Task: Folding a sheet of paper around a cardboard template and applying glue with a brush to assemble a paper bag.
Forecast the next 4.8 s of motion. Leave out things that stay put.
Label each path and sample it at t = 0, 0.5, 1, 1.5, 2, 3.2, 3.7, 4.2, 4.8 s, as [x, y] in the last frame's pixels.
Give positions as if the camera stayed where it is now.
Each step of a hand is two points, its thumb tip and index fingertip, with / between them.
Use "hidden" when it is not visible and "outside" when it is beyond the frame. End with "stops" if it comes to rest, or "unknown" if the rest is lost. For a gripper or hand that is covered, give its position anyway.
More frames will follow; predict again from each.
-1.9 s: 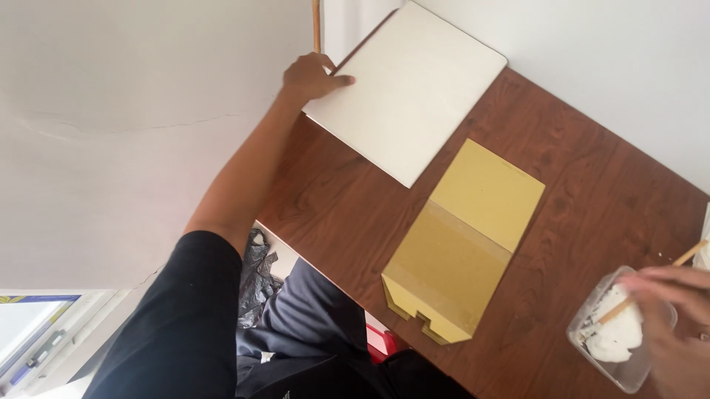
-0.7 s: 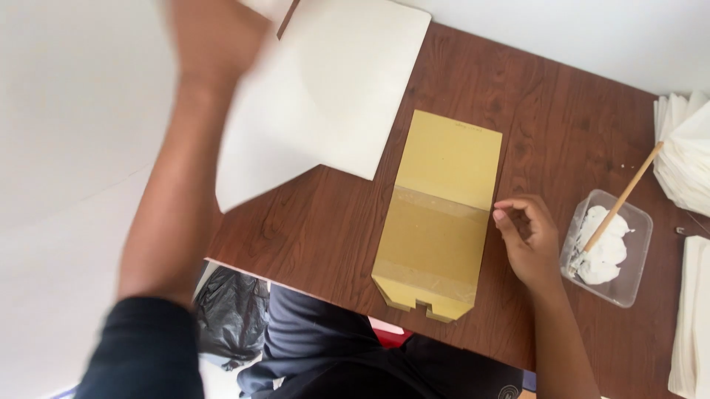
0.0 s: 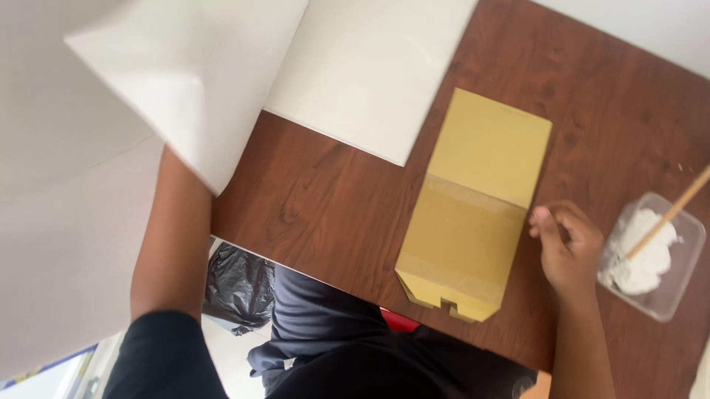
white paper sheet: [205, 67] [420, 214] [518, 200] [464, 262] [463, 233] [551, 264] [490, 265] [503, 255] [520, 335]
yellow cardboard template: [475, 202] [475, 202] [475, 202] [475, 202] [475, 202] [457, 139] [251, 81] [225, 138] [409, 249]
left hand: [303, 82]/[293, 69] [447, 193]/[448, 186] [494, 226]/[479, 233] [375, 248]/[372, 220] [383, 273]/[372, 244] [497, 193]/[486, 170] [272, 103]/[234, 86] [205, 168]/[186, 126] [429, 254]/[415, 220]
right hand: [538, 209]/[536, 238] [420, 373]/[509, 265] [497, 326]/[529, 309] [599, 271]/[609, 256] [588, 321]/[609, 270] [632, 334]/[644, 331] [598, 309]/[601, 303] [591, 304]/[608, 278] [657, 308]/outside

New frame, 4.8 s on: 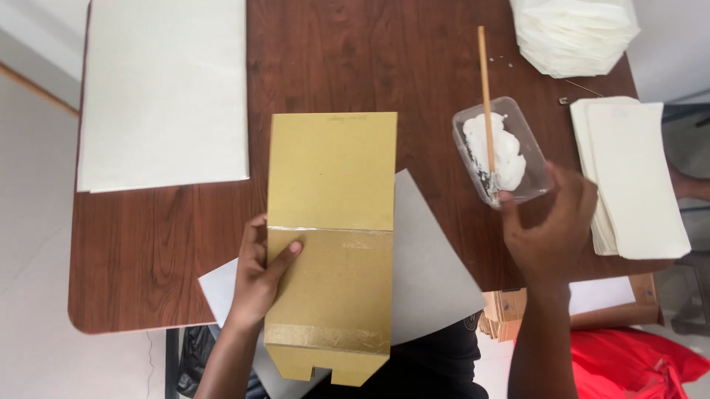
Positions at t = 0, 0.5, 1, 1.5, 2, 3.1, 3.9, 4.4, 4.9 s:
white paper sheet: [413, 272] [413, 272] [341, 258] [438, 187] [302, 242] [319, 207] [309, 215] [309, 208] [312, 209]
yellow cardboard template: [331, 238] [357, 224] [384, 123] [359, 174] [374, 146] [391, 152] [382, 143] [380, 140] [374, 142]
clear plastic glue tub with brush: [501, 152] [534, 136] [542, 134] stops
left hand: [298, 243]/[279, 218] [326, 226]/[311, 204] [360, 124]/[348, 112] [329, 181]/[324, 166] [338, 165]/[327, 141] [298, 164]/[285, 136] [240, 170]/[252, 131] [234, 168]/[245, 127] [234, 168]/[241, 126]
right hand: [503, 191]/[549, 168] [509, 173]/[574, 136] [448, 211]/[437, 200] [458, 233]/[449, 218] [423, 174]/[423, 136] [424, 160]/[431, 137] [414, 156]/[422, 125] [425, 144]/[439, 112] [405, 172]/[408, 167]

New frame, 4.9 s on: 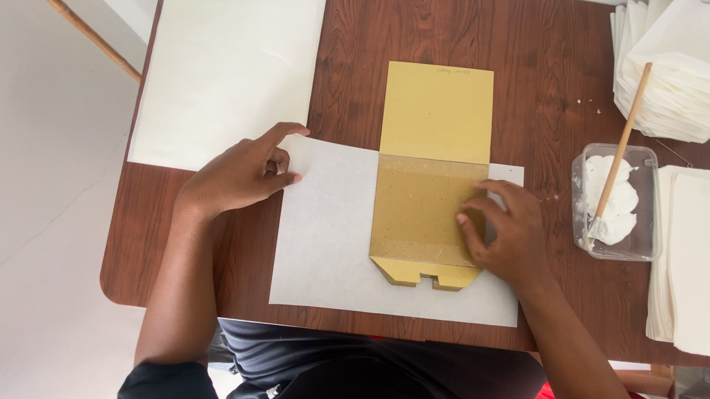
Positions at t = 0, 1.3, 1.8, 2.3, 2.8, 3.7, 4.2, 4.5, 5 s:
white paper sheet: [357, 233] [357, 232] [398, 252] [441, 250] [441, 246] [440, 239] [425, 241] [413, 239] [437, 234]
yellow cardboard template: [433, 174] [431, 171] [433, 162] [434, 142] stops
left hand: [289, 179]/[304, 136] [298, 175]/[317, 173] [430, 206]/[445, 206] [459, 196]/[466, 173] [423, 204]/[455, 175] [379, 197]/[376, 165] [386, 199]/[378, 158] [391, 203]/[378, 169] [397, 208]/[381, 170]
right hand: [460, 214]/[465, 209] [455, 217]/[455, 186] [454, 221]/[455, 190] [463, 217]/[467, 186] [458, 222]/[464, 188] [474, 223]/[463, 200] [465, 281]/[467, 268] [460, 278]/[465, 268] [460, 274]/[467, 260]

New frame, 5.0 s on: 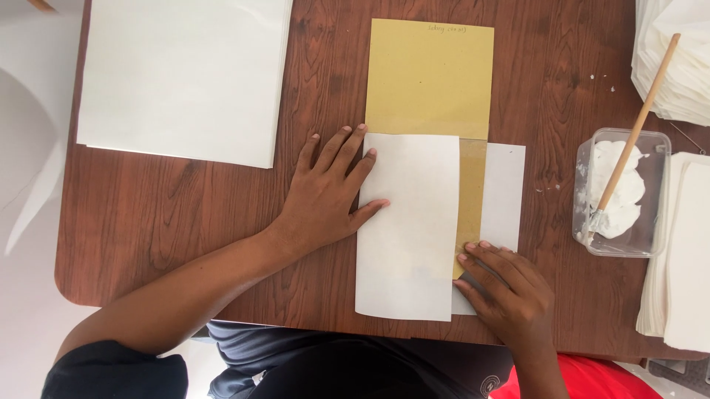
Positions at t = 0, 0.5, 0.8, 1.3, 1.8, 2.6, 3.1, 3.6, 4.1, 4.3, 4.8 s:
white paper sheet: [430, 227] [431, 228] [431, 227] [433, 230] [431, 231] [436, 214] [435, 212] [439, 219] [439, 228] stops
left hand: [388, 199]/[371, 156] [388, 199]/[374, 157] [388, 201]/[374, 157] [393, 205]/[379, 156] [395, 215]/[384, 157] [392, 256]/[397, 153] [388, 269]/[399, 156] [385, 338]/[421, 230] [387, 393]/[427, 281] outside/[432, 320] [390, 234]/[402, 173]
right hand: [454, 271]/[462, 258] [458, 269]/[461, 259] [459, 270]/[462, 257] [513, 272]/[490, 256] [421, 221]/[421, 177] [426, 205]/[432, 163] [427, 203]/[434, 162] [433, 199]/[432, 164] [435, 203]/[434, 170] [434, 203]/[434, 170] [432, 207]/[431, 175]

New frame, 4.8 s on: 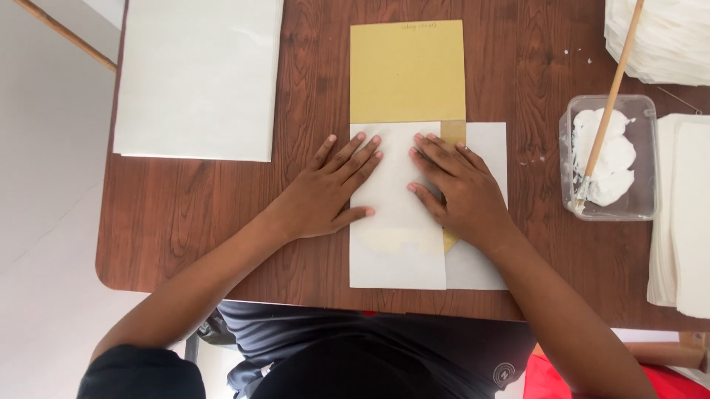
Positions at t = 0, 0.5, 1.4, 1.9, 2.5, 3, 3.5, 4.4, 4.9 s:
white paper sheet: [419, 208] [417, 209] [412, 209] [408, 205] [406, 203] [409, 205] [401, 197] [404, 180] [403, 179]
left hand: [375, 212]/[382, 155] [362, 334]/[388, 229] [351, 174]/[347, 149] [359, 181]/[344, 146] [359, 183]/[343, 146] [359, 181]/[344, 142] [358, 172]/[345, 133] [359, 173]/[349, 136] [359, 175]/[349, 137]
right hand: [414, 186]/[411, 155] [418, 181]/[408, 160] [417, 182]/[406, 160] [328, 261]/[335, 211] [328, 353]/[335, 301] [387, 213]/[374, 192] [390, 173]/[383, 141] [405, 159]/[402, 133] [403, 157]/[414, 125]

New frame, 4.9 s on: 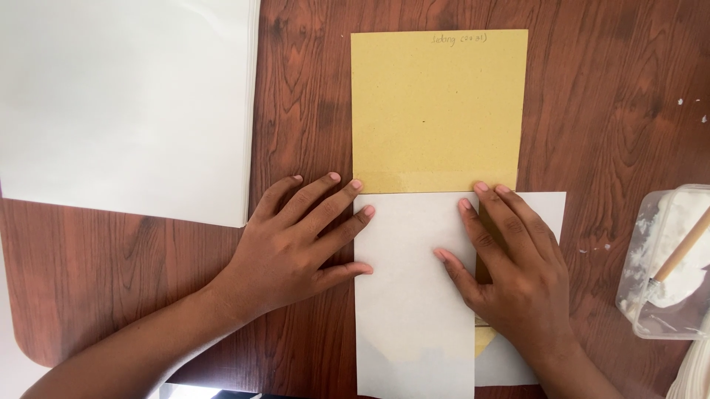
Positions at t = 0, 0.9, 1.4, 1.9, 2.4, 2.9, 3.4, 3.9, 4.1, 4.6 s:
white paper sheet: [442, 293] [448, 298] [449, 306] [458, 314] [463, 318] [454, 306] [447, 300] [445, 309] [429, 307] [424, 314]
yellow cardboard template: [437, 157] [437, 157] [437, 176] [437, 167] [439, 173] [439, 165] stops
left hand: [378, 268]/[368, 211] [375, 302]/[373, 208] outside/[407, 364] outside [460, 351]/[473, 242] [457, 352]/[474, 244] [454, 357]/[468, 244] [455, 356]/[464, 243] [462, 328]/[463, 237] [450, 278]/[460, 247]
right hand: [439, 244]/[462, 204] [464, 266]/[464, 207] [474, 284]/[463, 217] [483, 269]/[467, 222] [482, 265]/[468, 229] [581, 338]/[579, 315] [520, 344]/[540, 340] [528, 335]/[534, 328] [502, 346]/[510, 351] [468, 348]/[469, 344]

